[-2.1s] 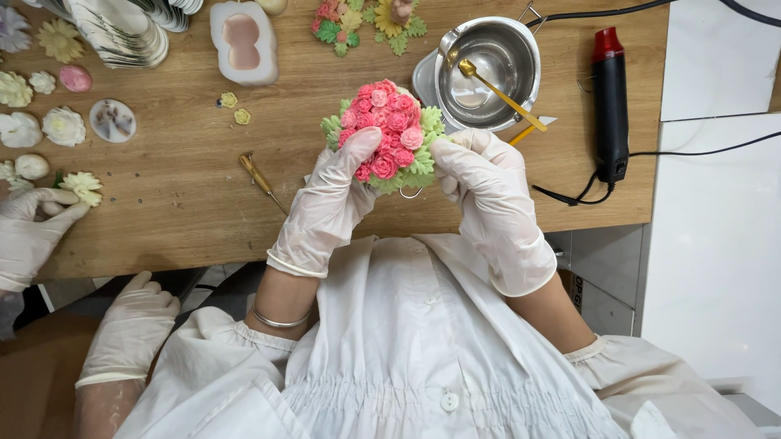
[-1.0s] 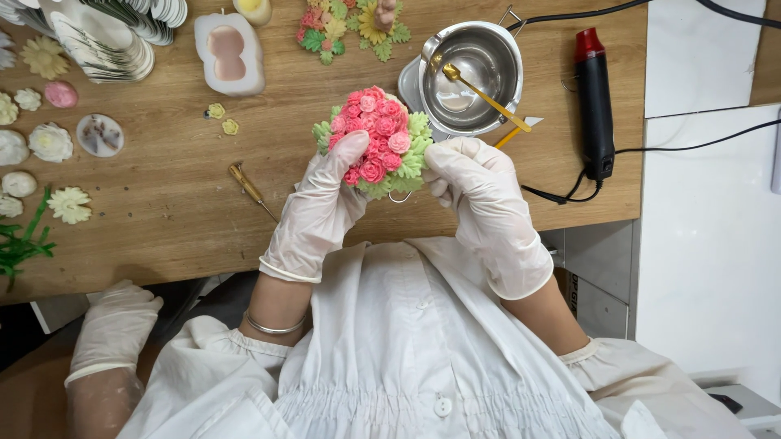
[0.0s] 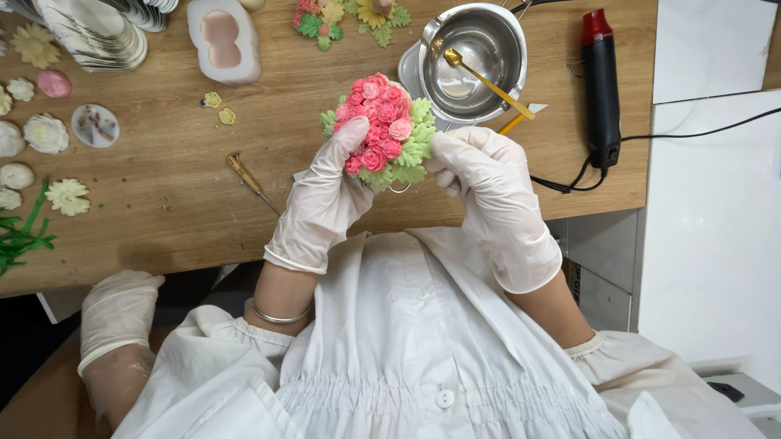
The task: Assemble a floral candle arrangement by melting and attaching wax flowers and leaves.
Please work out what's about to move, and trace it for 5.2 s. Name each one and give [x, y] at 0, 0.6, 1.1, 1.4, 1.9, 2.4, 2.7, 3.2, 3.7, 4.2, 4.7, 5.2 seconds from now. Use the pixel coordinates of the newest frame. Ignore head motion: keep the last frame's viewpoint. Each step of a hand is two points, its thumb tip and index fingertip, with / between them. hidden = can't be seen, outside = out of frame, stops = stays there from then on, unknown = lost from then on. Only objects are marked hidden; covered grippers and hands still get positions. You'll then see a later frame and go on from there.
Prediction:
pink wax rose arrangement with green leaves: [378, 132] [383, 139] [365, 132] [365, 135] [356, 136] [352, 122] [349, 102] [353, 99] [360, 99] [355, 99] [365, 103] [361, 102]
long gold spoon: [488, 84] [488, 84] [492, 78] [493, 68] [507, 78] [515, 82] [529, 86] [488, 115] [463, 139] [426, 166] stops
light green wax leaf: [415, 148] [419, 146] [387, 128] [388, 129] [380, 132] [370, 101] [363, 72] [367, 66] [376, 68] [363, 65] [375, 69] [370, 71]
left hand: [357, 123]/[371, 100] [359, 127]/[379, 107] [333, 117]/[366, 101] [335, 115]/[370, 104] [323, 122]/[350, 109] [316, 105]/[362, 97] [316, 85]/[370, 78] [321, 79]/[373, 81] [331, 84]/[378, 83] [327, 93]/[372, 86] [336, 97]/[378, 93] [333, 98]/[380, 92]
right hand: [447, 141]/[441, 148] [452, 134]/[441, 145] [525, 93]/[537, 92] [521, 63]/[514, 61] [551, 52]/[533, 65] [599, 72]/[567, 77] [631, 89]/[590, 96] [587, 112]/[533, 123] [508, 165]/[492, 160] [421, 225]/[427, 193] [413, 229]/[416, 196] [415, 242]/[415, 205]

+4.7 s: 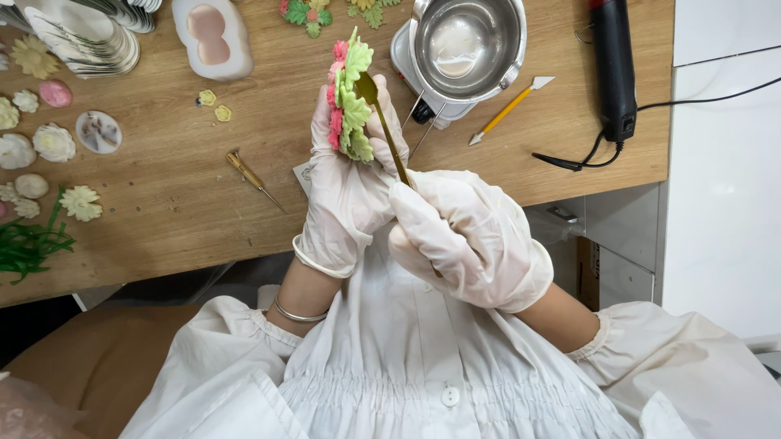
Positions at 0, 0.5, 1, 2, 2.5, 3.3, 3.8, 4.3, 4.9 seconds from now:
pink wax rose arrangement with green leaves: [350, 96] [347, 95] [348, 97] [354, 101] [354, 99] [332, 105] [326, 108] [326, 108] [330, 74]
long gold spoon: [398, 165] [398, 164] [395, 165] [399, 184] [400, 187] [512, 65] [512, 54] [518, 65] [480, 88]
light green wax leaf: [358, 60] [354, 61] [355, 63] [363, 77] [362, 75] [387, 114] [381, 119] [357, 111] [346, 35]
left hand: [320, 92]/[362, 84] [319, 93]/[365, 84] [317, 90]/[372, 78] [322, 88]/[372, 88] [323, 87]/[373, 85] [309, 107]/[317, 64] [324, 132]/[316, 100] [284, 111]/[309, 75] [293, 70]/[328, 77]
right hand: [401, 225]/[395, 193] [405, 238]/[394, 202] [404, 235]/[388, 203] [413, 245]/[399, 217] [422, 251]/[403, 223] [545, 54]/[532, 58] [548, 31]/[531, 43] [596, 50]/[558, 59] [588, 86]/[547, 101]

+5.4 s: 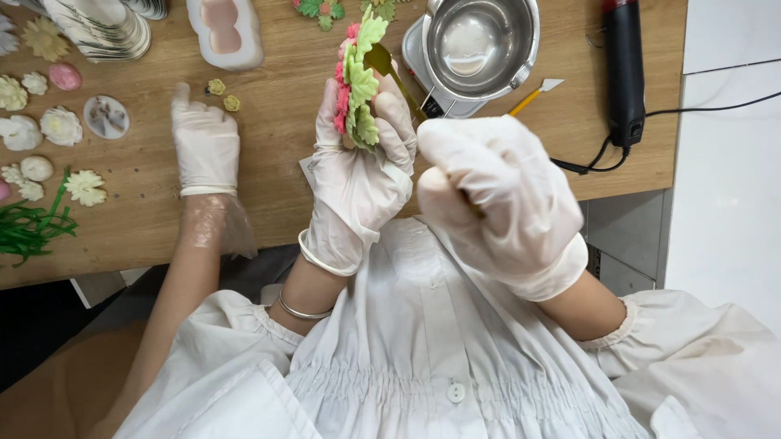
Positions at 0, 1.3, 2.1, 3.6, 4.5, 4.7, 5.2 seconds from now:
pink wax rose arrangement with green leaves: [359, 79] [363, 86] [377, 94] [411, 114] [321, 131] [281, 153] [293, 196]
long gold spoon: [419, 115] [406, 156] [500, 66] stops
light green wax leaf: [371, 32] [365, 35] [390, 59] [401, 51] [352, 95] [303, 113] [309, 157]
left hand: [331, 83]/[367, 76] [343, 97]/[386, 76] [344, 91]/[402, 87] [405, 104]/[409, 88] [314, 149]/[308, 115] [267, 173]/[256, 137] [282, 213]/[275, 177]
right hand: [432, 156]/[437, 137] [399, 225]/[407, 187] [513, 67]/[510, 67] [455, 88]/[431, 72] [519, 145]/[518, 153] [506, 122]/[501, 121] [479, 122]/[471, 110]

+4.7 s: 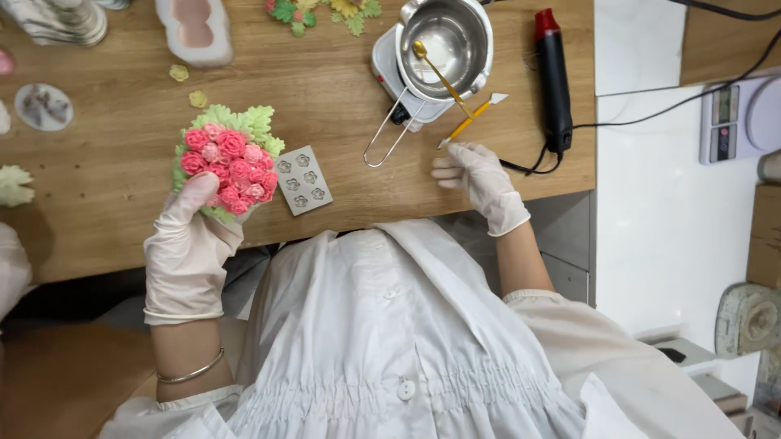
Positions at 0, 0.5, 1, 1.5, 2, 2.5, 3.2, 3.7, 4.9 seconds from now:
pink wax rose arrangement with green leaves: [228, 161] [238, 205] [283, 132] [317, 55] [354, 61] [350, 79] [306, 98] [264, 122] [333, 83]
light green wax leaf: [256, 123] [258, 167] [296, 80] [336, 93] [383, 107] [372, 116] [505, 64] [458, 89] [374, 117]
left hand: [212, 180]/[202, 141] [224, 223]/[220, 184] [233, 149]/[256, 114] [266, 67]/[285, 42] [317, 76]/[351, 56] [312, 84]/[323, 68] [275, 99]/[291, 77] [238, 130]/[247, 97] [296, 90]/[322, 64]
right hand: [450, 152]/[446, 151] [426, 149]/[420, 138] [434, 148]/[418, 139] [408, 186]/[395, 183] [387, 127]/[387, 136] [393, 130]/[388, 139] [515, 62]/[512, 62] [462, 83]/[469, 81] [400, 115]/[398, 121]

